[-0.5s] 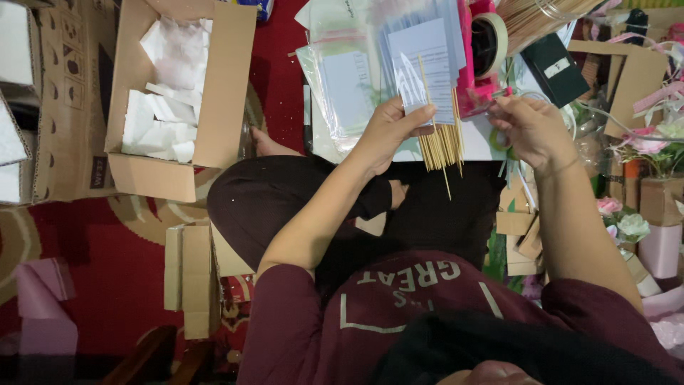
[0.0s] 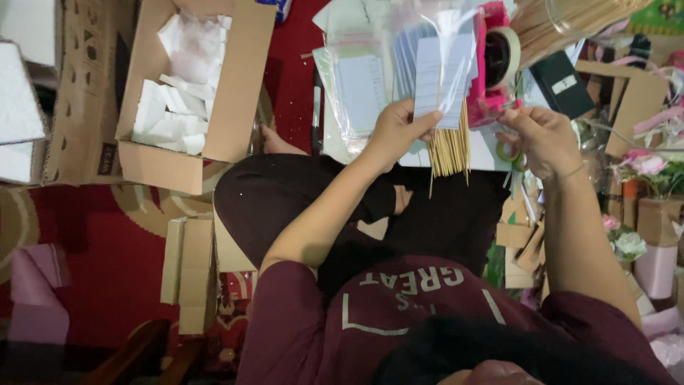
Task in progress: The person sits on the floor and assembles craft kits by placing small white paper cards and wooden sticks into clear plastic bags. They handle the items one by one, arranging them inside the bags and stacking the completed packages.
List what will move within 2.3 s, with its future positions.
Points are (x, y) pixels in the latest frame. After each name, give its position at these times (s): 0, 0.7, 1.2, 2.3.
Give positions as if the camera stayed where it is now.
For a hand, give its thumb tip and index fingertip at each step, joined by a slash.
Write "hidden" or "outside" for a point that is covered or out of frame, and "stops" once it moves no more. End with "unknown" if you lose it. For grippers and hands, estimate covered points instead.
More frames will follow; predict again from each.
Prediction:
white card in clear bag with wooden stick: (441, 78) (426, 76) (412, 66) (411, 66)
strip of clear tape: (509, 105) (508, 107) (508, 119) (425, 56)
left hand: (439, 116)/(442, 111) (429, 111)/(431, 105) (419, 103)/(420, 96) (420, 102)/(417, 105)
right hand: (507, 113)/(505, 118) (508, 113)/(506, 120) (503, 127)/(505, 133) (415, 68)/(415, 58)

